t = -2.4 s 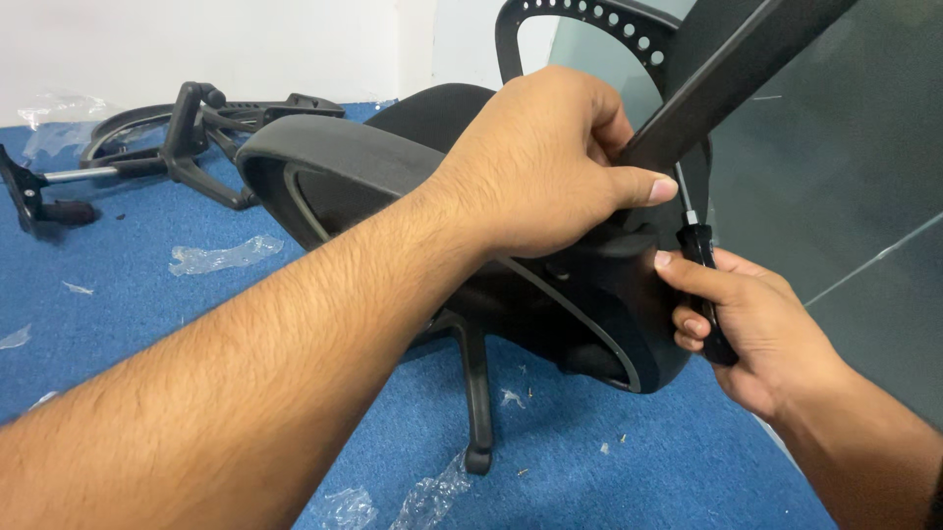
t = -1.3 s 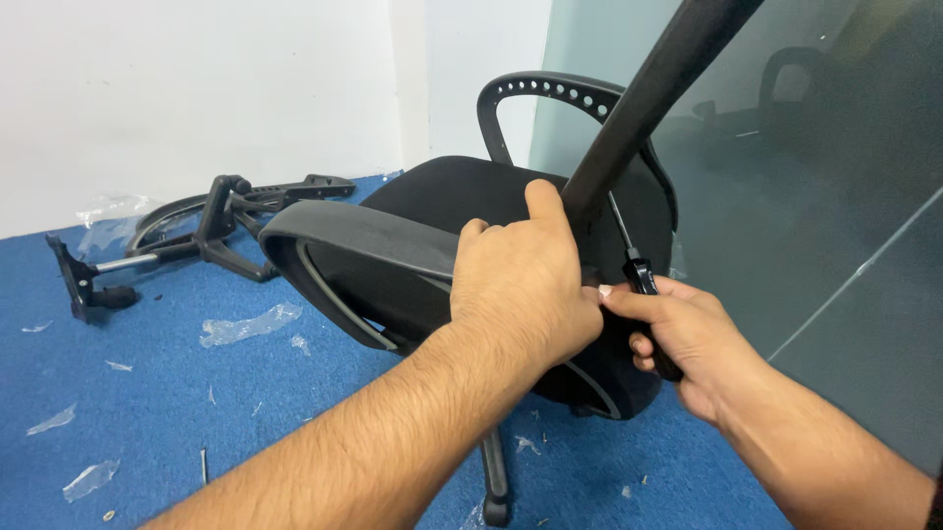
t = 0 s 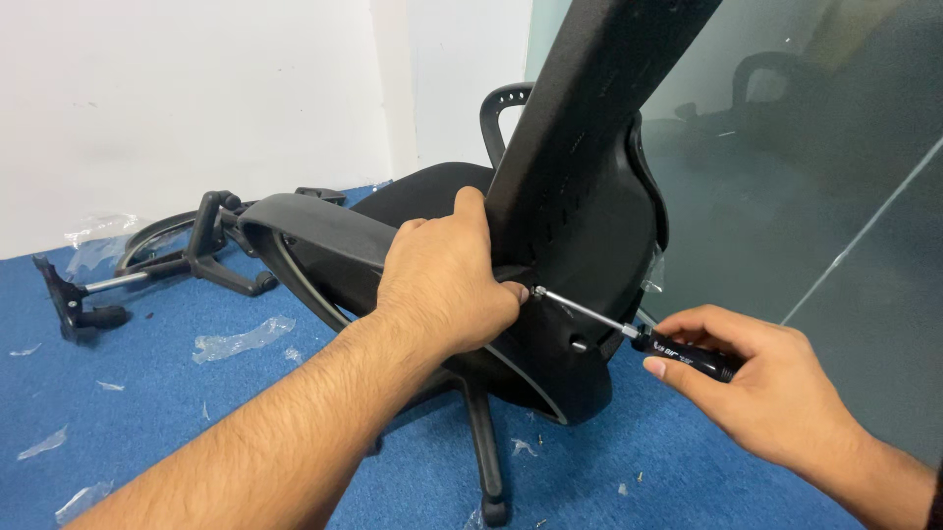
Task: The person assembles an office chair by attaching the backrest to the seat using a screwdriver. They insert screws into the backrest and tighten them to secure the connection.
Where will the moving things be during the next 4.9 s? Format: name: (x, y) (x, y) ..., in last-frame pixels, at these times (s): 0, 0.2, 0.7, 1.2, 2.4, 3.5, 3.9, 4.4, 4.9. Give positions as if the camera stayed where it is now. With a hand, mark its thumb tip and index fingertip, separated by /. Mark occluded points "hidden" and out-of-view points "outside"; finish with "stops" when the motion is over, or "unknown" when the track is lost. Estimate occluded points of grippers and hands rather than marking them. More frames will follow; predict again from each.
black-handled screwdriver: (648, 342) (649, 339) (646, 342) (645, 330) (665, 339) (675, 318) (668, 330) (665, 321) (673, 316)
small metal screw: (536, 291) (535, 290) (535, 297) (530, 294) (526, 296) stops
right hand: (647, 368)/(661, 351) (646, 365)/(656, 347) (649, 368)/(656, 349) (655, 359)/(655, 329) (681, 327)/(679, 350) (702, 337)/(699, 314) (699, 313)/(679, 339) (693, 319)/(701, 327) (703, 334)/(701, 314)

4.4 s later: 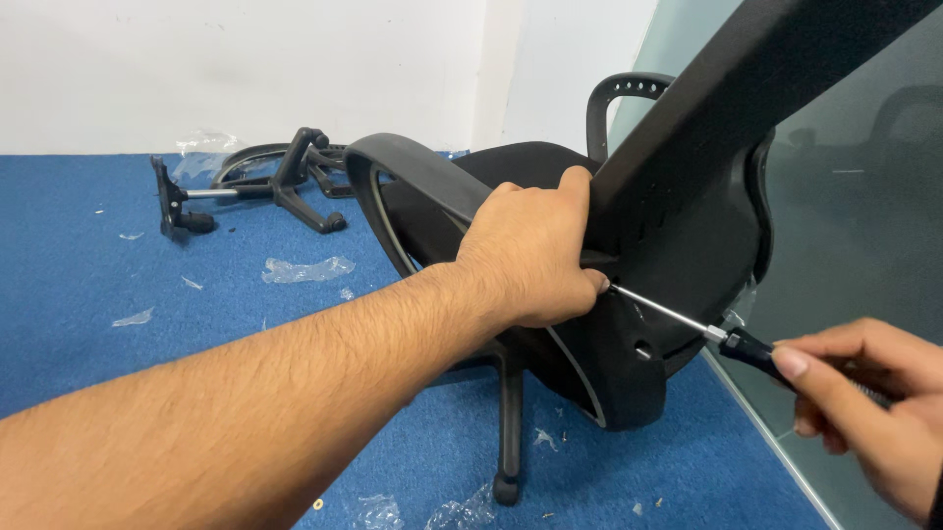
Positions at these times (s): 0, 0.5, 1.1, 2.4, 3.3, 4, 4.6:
black-handled screwdriver: (751, 350) (762, 348) (720, 355) (726, 341) (712, 335) (718, 325) (724, 324)
small metal screw: (613, 286) (613, 284) (596, 285) (586, 276) stops
left hand: (592, 284)/(568, 213) (590, 283)/(568, 214) (580, 283)/(551, 215) (569, 273)/(540, 202) (573, 270)/(544, 201) (568, 266)/(543, 201) (564, 265)/(539, 199)
right hand: (787, 355)/(792, 366) (796, 374)/(796, 353) (769, 373)/(750, 364) (772, 334)/(752, 344) (735, 369)/(707, 332) (748, 357)/(744, 332) (753, 346)/(755, 331)

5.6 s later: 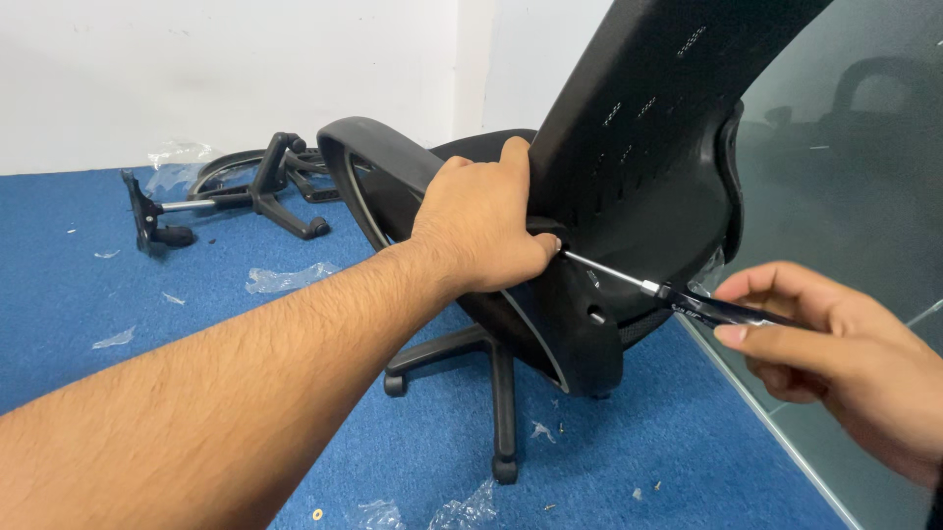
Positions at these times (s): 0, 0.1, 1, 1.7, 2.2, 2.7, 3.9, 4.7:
black-handled screwdriver: (690, 302) (697, 297) (678, 311) (694, 301) (685, 305) (688, 310) (669, 321) (672, 307)
right hand: (732, 315)/(733, 318) (723, 324)/(736, 304) (725, 305)/(696, 299) (731, 289)/(703, 295) (698, 325)/(682, 296) (711, 296)/(687, 306) (683, 296)/(662, 312) (697, 345)/(704, 324)

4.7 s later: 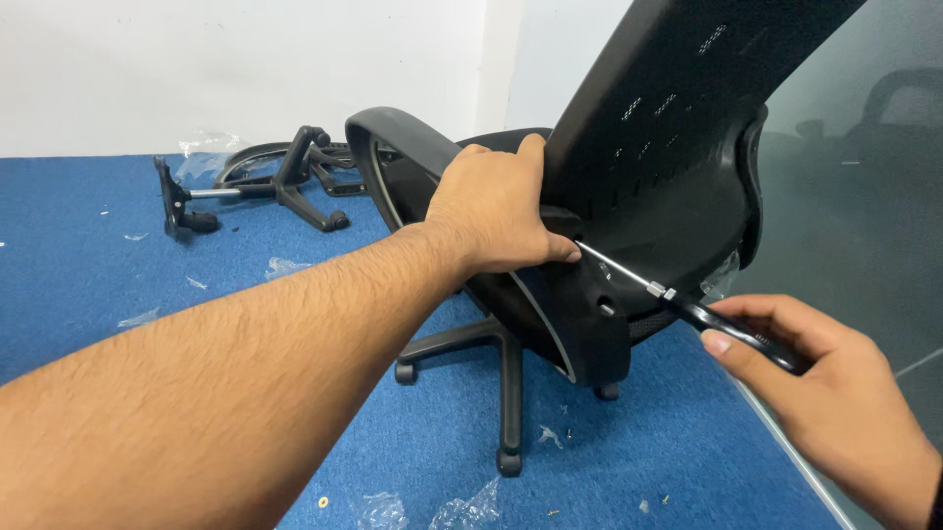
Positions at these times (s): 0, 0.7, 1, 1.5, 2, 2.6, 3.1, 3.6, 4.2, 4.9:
right hand: (714, 348)/(721, 327) (685, 356)/(691, 311) (687, 343)/(677, 302) (700, 323)/(689, 308) (721, 302)/(689, 314) (714, 312)/(694, 325) (720, 299)/(692, 303) (713, 313)/(695, 299) (709, 324)/(697, 297) (704, 313)/(697, 306)

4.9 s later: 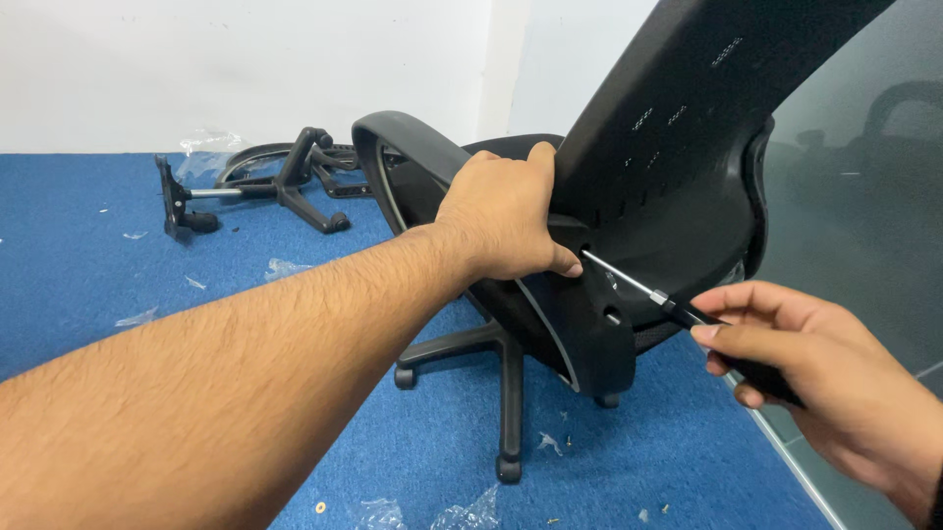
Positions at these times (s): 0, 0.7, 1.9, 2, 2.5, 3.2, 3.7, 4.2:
black-handled screwdriver: (687, 315) (659, 314) (662, 300) (653, 302) (646, 312) (645, 316) (632, 303) (643, 298)
left hand: (574, 279)/(529, 192) (575, 229)/(510, 138) (542, 230)/(533, 241) (542, 230)/(530, 242) (539, 233)/(514, 244) (545, 240)/(515, 243) stops
right hand: (706, 324)/(699, 316) (671, 336)/(679, 309) (706, 287)/(683, 308) (689, 307)/(679, 312) (684, 305)/(660, 321) (666, 307)/(646, 314) (652, 308)/(645, 299) (670, 320)/(658, 294)

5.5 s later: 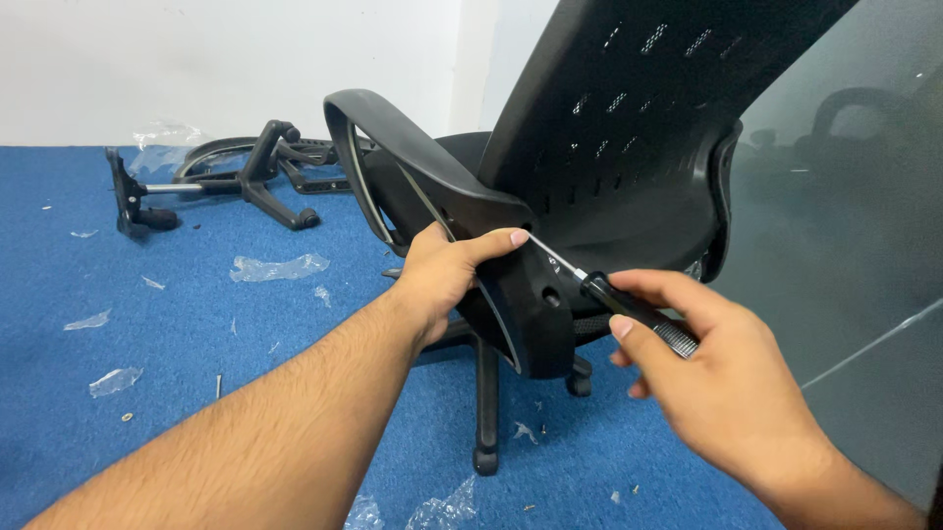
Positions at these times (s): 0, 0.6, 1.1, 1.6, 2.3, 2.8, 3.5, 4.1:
black-handled screwdriver: (609, 294) (603, 301) (602, 301) (588, 312) (585, 336) (577, 348) (567, 374) (570, 463)
left hand: (519, 235)/(495, 235) (518, 237)/(493, 235) (517, 240)/(499, 238) (512, 235)/(500, 234) (515, 238)/(499, 233) (479, 205)/(460, 224) (466, 290)/(449, 326) (466, 356)/(439, 389)
right hand: (624, 327)/(619, 294) (618, 315)/(610, 296) (621, 305)/(608, 290) (610, 324)/(601, 308) (591, 355)/(581, 349) (592, 359)/(584, 352) (563, 385)/(559, 400) (584, 441)/(574, 472)

